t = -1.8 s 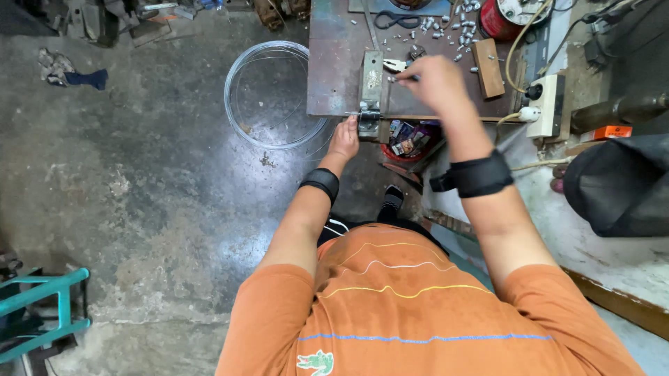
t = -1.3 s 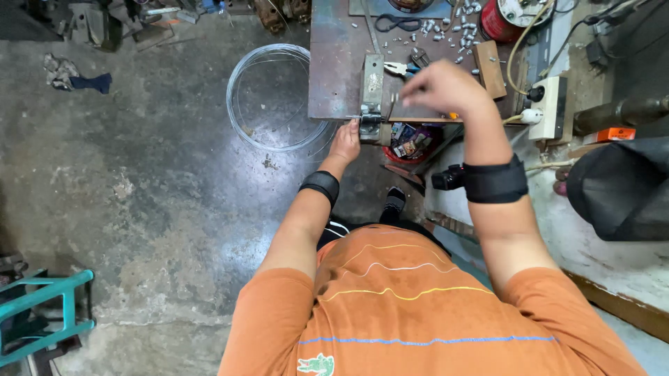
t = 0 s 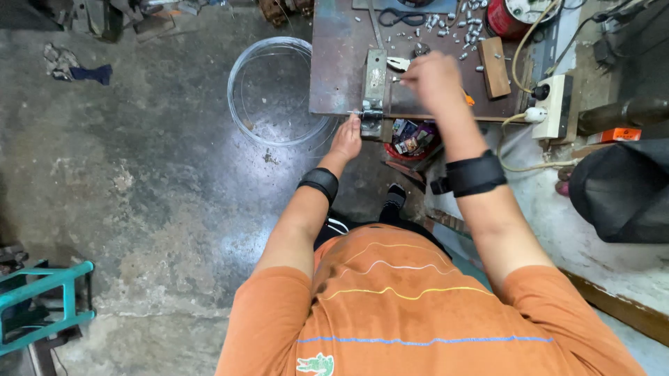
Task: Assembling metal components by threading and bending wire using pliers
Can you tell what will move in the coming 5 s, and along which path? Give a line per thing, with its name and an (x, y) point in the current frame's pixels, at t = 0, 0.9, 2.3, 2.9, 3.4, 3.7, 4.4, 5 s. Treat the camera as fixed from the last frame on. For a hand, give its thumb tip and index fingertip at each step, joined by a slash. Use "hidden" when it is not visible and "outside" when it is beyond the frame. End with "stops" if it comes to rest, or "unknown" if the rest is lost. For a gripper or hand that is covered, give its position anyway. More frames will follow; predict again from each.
metal winding crank rod: (391, 99) (386, 127) (393, 99) (390, 92) (389, 112) (389, 121) stops
length of thin silver wire: (328, 142) (330, 133) (330, 126) (329, 127) (330, 131) (330, 134) (324, 147) (322, 147)
right hand: (404, 89)/(407, 80) (404, 159)/(397, 149) (405, 85)/(401, 77) (400, 73)/(399, 66) (395, 119)/(395, 114) (405, 148)/(397, 138) (402, 154)/(394, 145) (402, 155)/(393, 141)

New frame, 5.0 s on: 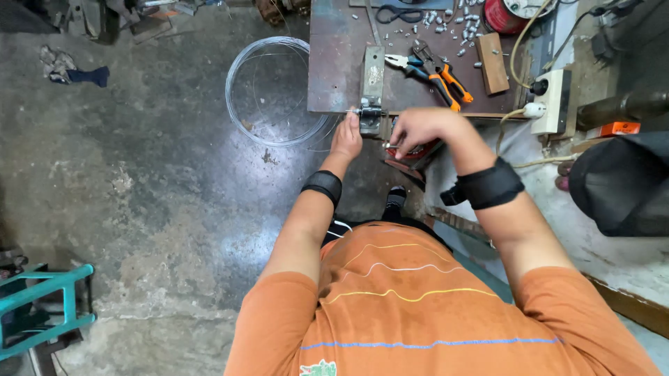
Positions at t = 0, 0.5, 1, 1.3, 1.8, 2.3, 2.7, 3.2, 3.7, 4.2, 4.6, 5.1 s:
metal winding crank rod: (387, 126) (386, 121) (387, 107) (393, 117) (388, 126) (389, 113) (393, 107) (389, 125) (392, 116) (393, 99) (395, 114) (405, 123)
length of thin silver wire: (321, 149) (322, 150) (321, 150) (324, 149) (322, 148) (321, 148) (320, 148) (320, 148) (319, 150) (318, 139) (298, 136) (293, 79)
small silver wire spring: hidden hidden hidden (361, 111) (361, 111) (361, 111) (361, 109) (360, 110) (359, 111) (361, 105) (364, 99) (368, 88)
left hand: (354, 117)/(352, 109) (356, 116)/(352, 106) (355, 114)/(353, 104) (358, 115)/(354, 105) (357, 115)/(353, 104) (357, 114)/(354, 104) (357, 115)/(355, 104) (356, 115)/(353, 104) (355, 115)/(352, 107) (363, 105)/(362, 118) (343, 107)/(341, 119) (370, 94)/(366, 84)
right hand: (402, 157)/(393, 143) (395, 137)/(400, 125) (403, 103)/(396, 95) (412, 140)/(406, 130) (404, 159)/(396, 147) (400, 122)/(395, 100) (408, 106)/(404, 98) (402, 157)/(396, 147) (411, 121)/(408, 120) (404, 82)/(404, 80) (399, 110)/(400, 107) (420, 161)/(419, 156)

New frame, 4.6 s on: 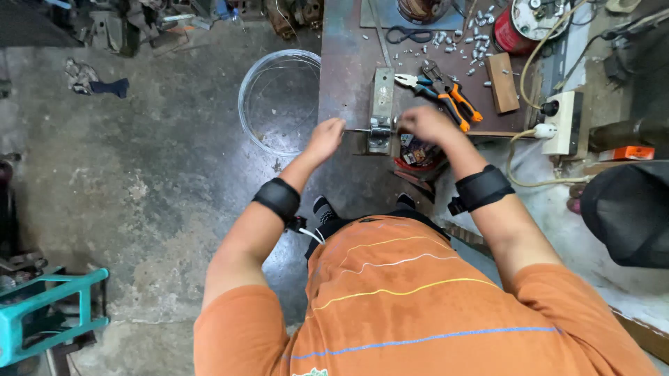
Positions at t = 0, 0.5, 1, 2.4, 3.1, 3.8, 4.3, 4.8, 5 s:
orange-handled cutters: (450, 93) (450, 93) (455, 86) (417, 112) (414, 114) (413, 119) (413, 118) (417, 114) (418, 115)
metal winding crank rod: (395, 129) (403, 142) (392, 135) stops
length of thin silver wire: (299, 149) (291, 99) (313, 94) (301, 128) (303, 124) (300, 130) (301, 131) (302, 122) (303, 121)
small silver wire spring: (363, 116) (365, 109) (393, 101) (383, 82) (385, 82) (390, 84) (393, 85) (400, 80) (399, 81)
left hand: (343, 121)/(342, 133) (367, 114)/(364, 104) (385, 104)/(391, 94) (378, 85)/(377, 83) (383, 91)/(382, 89) (385, 91)/(383, 90) (391, 93)/(388, 96) stops
right hand: (400, 126)/(401, 122) (418, 179)/(418, 174) (437, 112)/(459, 99) (428, 114)/(425, 121) (424, 116)/(415, 119) (419, 120)/(415, 123) (421, 120)/(413, 121) stops

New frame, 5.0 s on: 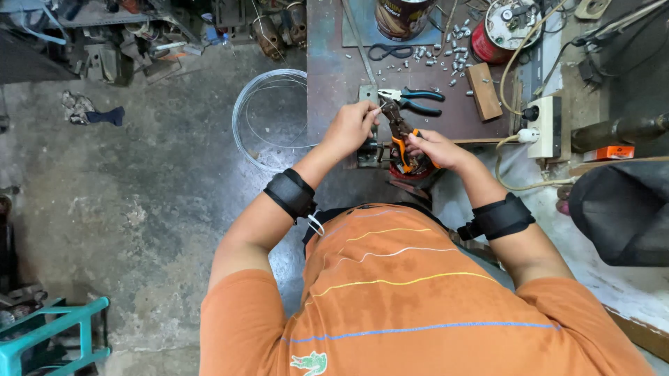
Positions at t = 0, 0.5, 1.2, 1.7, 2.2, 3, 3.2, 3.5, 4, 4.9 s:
orange-handled cutters: (403, 135) (406, 134) (404, 137) (410, 134) (422, 112) (433, 113) (439, 114) (446, 123) stops
length of thin silver wire: (293, 146) (295, 153) (295, 154) (298, 152) (295, 113) (299, 78) (296, 84) (303, 78) (306, 64) (327, 46)
small silver wire spring: (384, 103) (383, 99) (381, 104) (386, 104) (387, 115) (389, 130) (389, 130) (389, 130) (398, 116) (394, 115)
left hand: (378, 112)/(377, 115) (373, 113)/(374, 110) (376, 113)/(375, 114) (379, 115)/(380, 114) (367, 110)/(367, 104) (359, 92)/(360, 94) (365, 90)/(361, 90) (366, 97)/(362, 95) (370, 117)/(375, 106) (389, 121)/(386, 115)
right hand: (411, 136)/(400, 140) (414, 138)/(407, 143) (411, 138)/(400, 141) (401, 148)/(392, 152) (406, 131)/(416, 131) (419, 142)/(441, 122) (424, 135)/(442, 112) (394, 137)/(397, 125) (398, 117)/(401, 114) (399, 115)/(395, 112)

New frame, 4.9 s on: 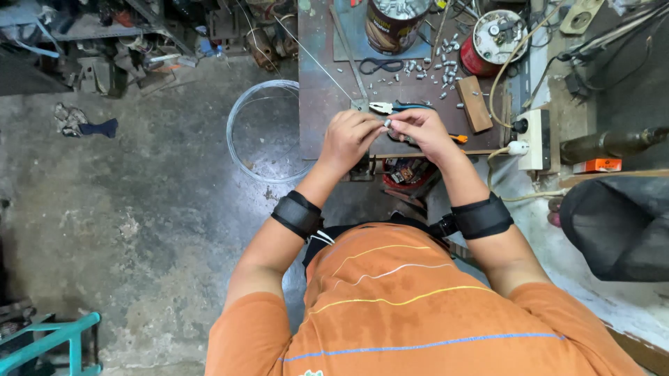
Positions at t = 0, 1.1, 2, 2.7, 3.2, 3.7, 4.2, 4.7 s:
blue-and-black-handled pliers: (399, 109) (396, 100) (398, 132) (392, 142) (391, 139) (389, 136) (389, 139) (399, 134)
small silver wire spring: (388, 123) (373, 122) (371, 113) (375, 116) (375, 114) (372, 112) (370, 112) (366, 110)
left hand: (383, 130)/(380, 124) (371, 125)/(375, 116) (371, 119)/(369, 111) (373, 122)/(373, 113) (374, 120)/(374, 111) (371, 119)/(369, 108) (369, 118)/(367, 109) (365, 115)/(363, 105)
right hand: (393, 123)/(389, 120) (394, 113)/(404, 102) (412, 120)/(390, 136) (402, 136)/(384, 141) (402, 133)/(385, 141) (402, 131)/(387, 137) (399, 133)/(384, 140) (408, 131)/(395, 136)

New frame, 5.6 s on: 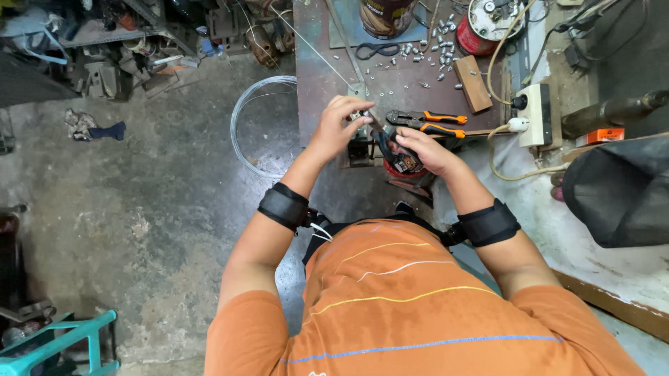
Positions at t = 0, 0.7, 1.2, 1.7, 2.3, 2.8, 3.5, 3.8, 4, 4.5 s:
blue-and-black-handled pliers: (387, 140) (386, 144) (382, 150) (383, 152) (388, 153) (389, 156) (397, 145) (400, 126) (396, 123) (400, 113)
small silver wire spring: (367, 114) (365, 124) (364, 134) (365, 136) (367, 138) (371, 142) (379, 144) (380, 129) (378, 126) (379, 123)
left hand: (370, 121)/(372, 104) (367, 130)/(365, 117) (368, 140)/(362, 132) (368, 142)/(361, 133) (371, 145)/(366, 136) (375, 149)/(372, 140) (375, 150)/(383, 138) (389, 149)/(381, 117) (386, 144)/(375, 117) (384, 136)/(375, 114)
right hand: (398, 138)/(388, 141) (397, 140)/(387, 149) (394, 164)/(378, 154) (390, 163)/(377, 151) (394, 161)/(376, 150) (388, 166)/(379, 164) (390, 156)/(383, 140) (404, 127)/(402, 106) (399, 122)/(401, 101) (403, 111)/(406, 90)

